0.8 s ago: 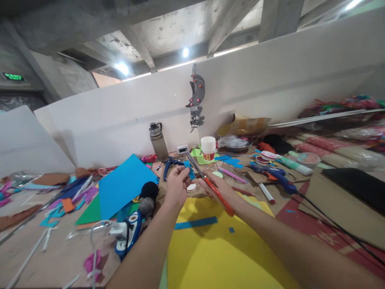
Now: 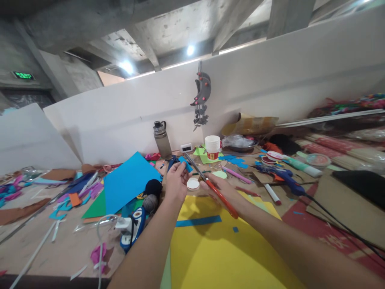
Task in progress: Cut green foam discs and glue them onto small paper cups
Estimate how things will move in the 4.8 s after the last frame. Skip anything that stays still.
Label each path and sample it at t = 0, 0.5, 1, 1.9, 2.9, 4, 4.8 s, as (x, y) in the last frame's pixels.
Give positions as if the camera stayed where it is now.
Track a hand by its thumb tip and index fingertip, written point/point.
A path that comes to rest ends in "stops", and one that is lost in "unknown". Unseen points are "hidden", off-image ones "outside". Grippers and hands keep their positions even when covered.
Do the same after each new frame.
small blue foam piece: (182, 161) (179, 161) (180, 161) (183, 162) (184, 162) (184, 164) (186, 169)
right hand: (199, 183)/(200, 185) (197, 186)/(198, 186) (196, 186)/(203, 191) (197, 188)/(196, 185) (196, 188)/(201, 191) (201, 179)/(201, 175) unknown

